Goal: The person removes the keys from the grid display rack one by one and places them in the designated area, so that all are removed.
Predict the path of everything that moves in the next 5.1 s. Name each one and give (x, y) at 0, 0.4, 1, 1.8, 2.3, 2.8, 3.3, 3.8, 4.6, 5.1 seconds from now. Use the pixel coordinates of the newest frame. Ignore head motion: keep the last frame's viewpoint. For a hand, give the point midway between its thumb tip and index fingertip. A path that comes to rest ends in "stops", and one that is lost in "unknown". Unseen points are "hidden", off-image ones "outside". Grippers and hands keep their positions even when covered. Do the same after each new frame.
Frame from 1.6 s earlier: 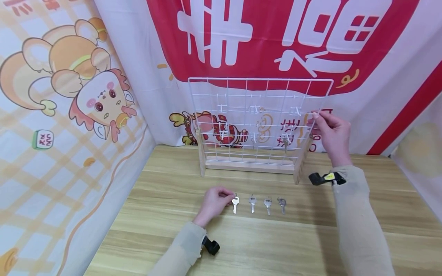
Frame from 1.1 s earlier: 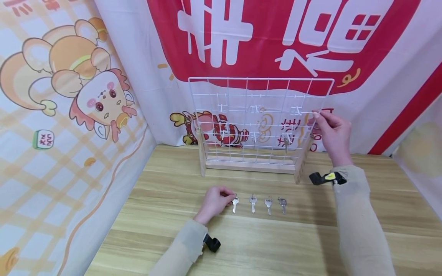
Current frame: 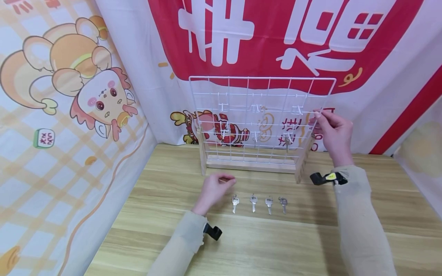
silver key with small ring: (254, 142) (254, 142) (254, 142) (253, 143) (254, 142) (254, 142) (255, 142) (255, 145) (254, 150) (240, 164)
left hand: (232, 179) (242, 159) (248, 144) (248, 141) (251, 139) (251, 141) (250, 141) (250, 142) (248, 147) (235, 161)

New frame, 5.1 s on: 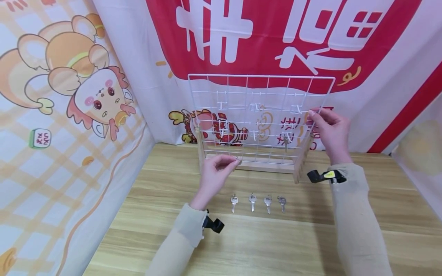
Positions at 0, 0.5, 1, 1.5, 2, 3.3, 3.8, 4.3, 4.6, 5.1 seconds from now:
silver key with small ring: (239, 163) (225, 185) (223, 197) stops
left hand: (234, 161) (222, 180) (221, 191) (220, 194) (217, 194) (241, 163) (266, 155) (279, 148) (281, 142) (284, 139)

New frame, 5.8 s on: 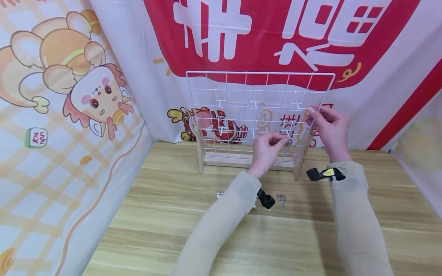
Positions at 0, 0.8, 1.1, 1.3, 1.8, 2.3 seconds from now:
silver key with small ring: (287, 147) (274, 153) (252, 157) (236, 160) (211, 177) (207, 196)
left hand: (284, 138) (269, 146) (246, 150) (230, 153) (207, 170) (203, 188)

